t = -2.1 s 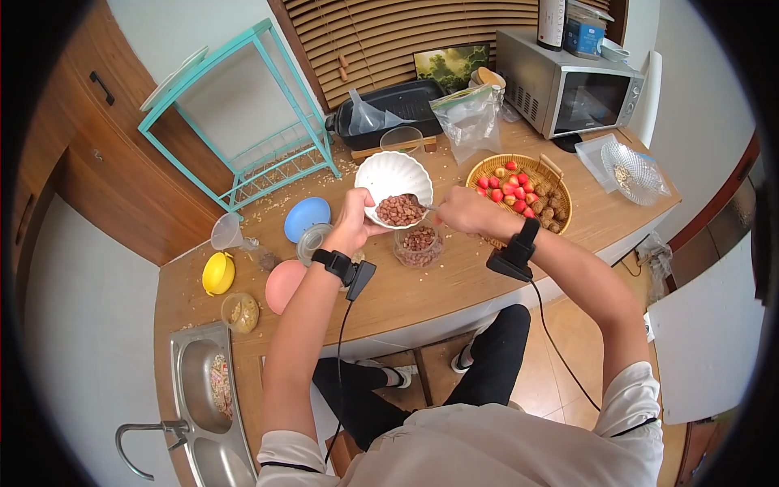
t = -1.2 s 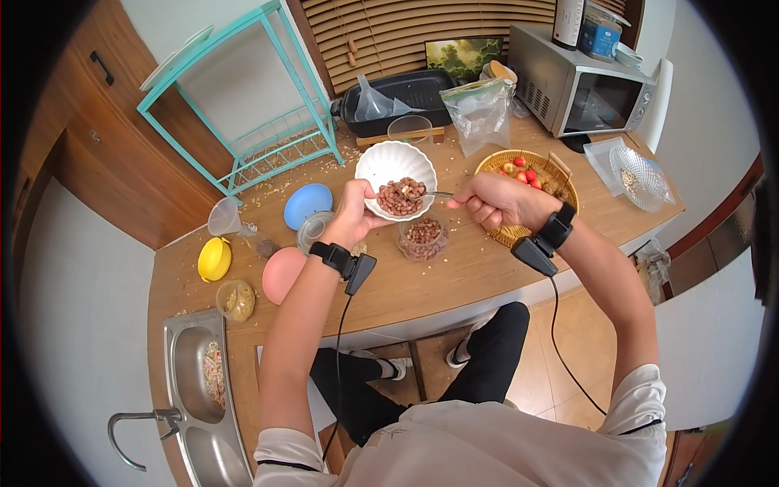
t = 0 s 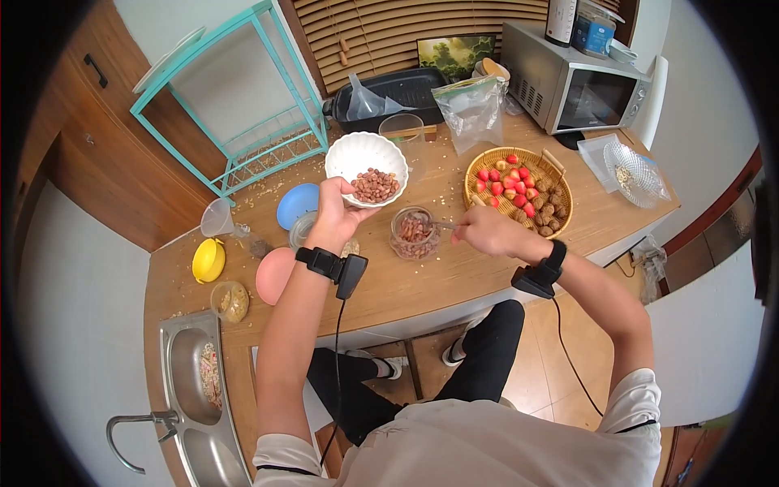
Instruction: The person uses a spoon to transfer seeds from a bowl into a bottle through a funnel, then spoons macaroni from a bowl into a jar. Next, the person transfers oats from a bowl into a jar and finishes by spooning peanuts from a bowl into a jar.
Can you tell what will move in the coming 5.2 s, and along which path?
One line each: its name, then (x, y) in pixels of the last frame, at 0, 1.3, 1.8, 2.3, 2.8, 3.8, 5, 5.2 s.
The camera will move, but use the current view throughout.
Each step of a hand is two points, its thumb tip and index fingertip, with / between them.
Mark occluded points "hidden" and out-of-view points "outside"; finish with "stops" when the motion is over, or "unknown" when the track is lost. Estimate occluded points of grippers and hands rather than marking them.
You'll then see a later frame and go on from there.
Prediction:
metal spoon: (436, 223) (406, 201) (409, 188) (414, 187) (435, 207) (428, 184) (408, 192) (410, 192)
right hand: (463, 232)/(459, 236) (425, 201)/(430, 213) (431, 190)/(427, 201) (445, 192)/(440, 201) (469, 215)/(470, 224) (467, 210)/(471, 210) (434, 195)/(431, 205) (438, 197)/(434, 207)

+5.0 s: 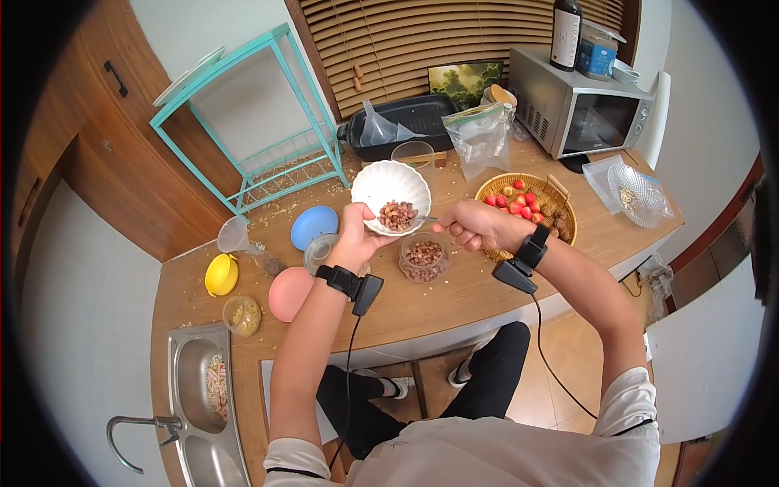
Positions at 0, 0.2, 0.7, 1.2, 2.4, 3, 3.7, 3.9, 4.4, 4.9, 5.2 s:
metal spoon: (419, 218) (420, 218) (441, 233) (445, 250) (425, 225) (426, 222) (438, 234) (444, 241) (444, 245) (437, 203) (424, 214)
right hand: (443, 221)/(440, 230) (447, 223)/(443, 232) (474, 243)/(471, 251) (476, 261)/(472, 271) (446, 229)/(448, 238) (450, 227)/(446, 234) (472, 241)/(469, 248) (475, 248)/(470, 256) (469, 259)/(473, 262) (472, 225)/(477, 225) (450, 231)/(458, 236)

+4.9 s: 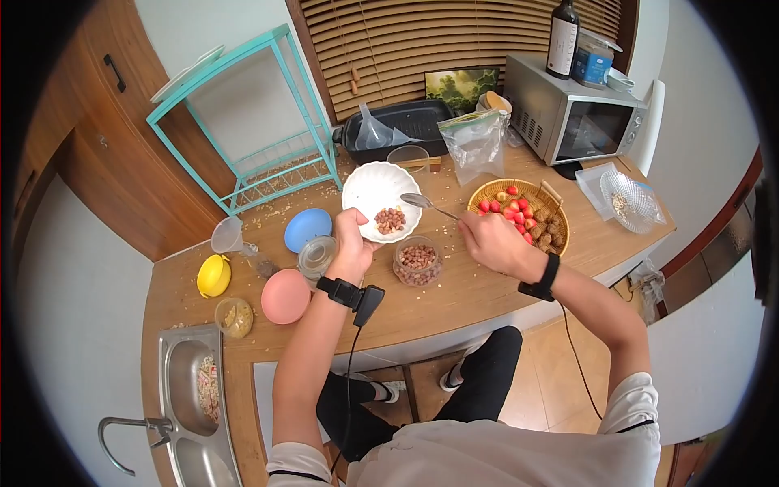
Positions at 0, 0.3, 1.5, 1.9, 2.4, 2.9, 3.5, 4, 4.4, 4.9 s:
white scalloped bowl: (382, 202) (387, 205) (377, 203) (371, 199) (372, 198) (381, 202) (398, 206) (401, 203) (402, 200) (392, 201)
metal spoon: (432, 207) (419, 218) (423, 231) (438, 248) (438, 252) (435, 223) (420, 232) (408, 230) (408, 228) (418, 225)
left hand: (363, 216)/(370, 200) (369, 217)/(378, 202) (363, 217)/(368, 201) (358, 214)/(361, 198) (360, 214)/(363, 196) (364, 216)/(373, 200) (379, 214)/(387, 203) (384, 212)/(393, 203) (384, 201)/(394, 196) (372, 202)/(381, 199)
right hand: (467, 229)/(472, 229) (445, 235)/(452, 240) (452, 238)/(449, 244) (469, 256)/(464, 264) (462, 261)/(460, 265) (478, 253)/(482, 251) (444, 237)/(444, 250) (429, 241)/(424, 249) (427, 239)/(423, 244) (444, 237)/(439, 242)

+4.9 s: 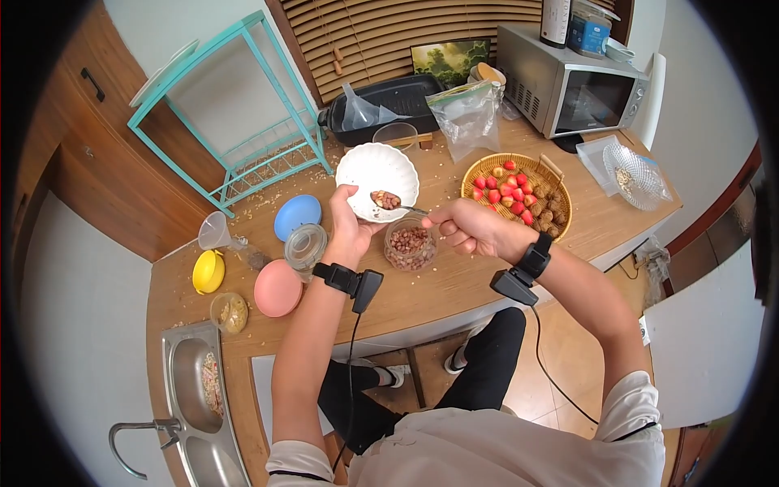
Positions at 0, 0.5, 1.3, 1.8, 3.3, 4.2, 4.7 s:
white scalloped bowl: (377, 183) (363, 182) (357, 180) (357, 186) (364, 198) stops
metal spoon: (404, 207) (430, 228) (437, 223) (430, 212) (438, 211) (433, 211) (428, 204)
left hand: (355, 185)/(367, 181) (344, 187)/(350, 181) (340, 191)/(350, 189) (343, 198)/(358, 197) (353, 206)/(366, 209) (369, 230)/(368, 227) (395, 246)/(384, 224)
right hand: (434, 219)/(428, 225) (465, 241)/(462, 248) (472, 249)/(477, 246) (452, 244)/(449, 246) (455, 241)/(449, 251) (455, 241)/(448, 251) (454, 234)/(443, 244)

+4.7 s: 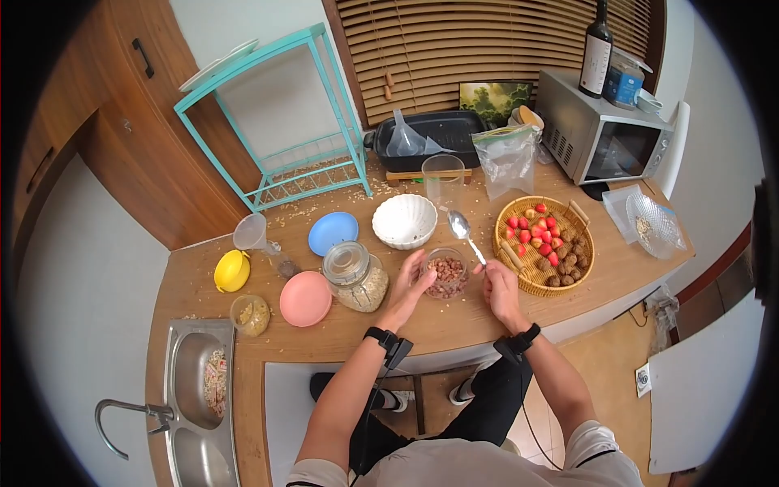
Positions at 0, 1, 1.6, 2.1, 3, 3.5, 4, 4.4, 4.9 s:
metal spoon: (467, 237) (423, 204) (424, 218) (422, 223) (422, 224) (423, 223) (425, 217) stops
left hand: (434, 273)/(422, 251) (453, 291)/(430, 253) (453, 289)/(431, 253) unknown
right hand: (488, 268)/(477, 277) (442, 198)/(443, 201) (435, 207)/(437, 208) (438, 215)/(439, 212) (446, 214)/(443, 211) (445, 213)/(448, 209) (427, 196)/(436, 198) stops

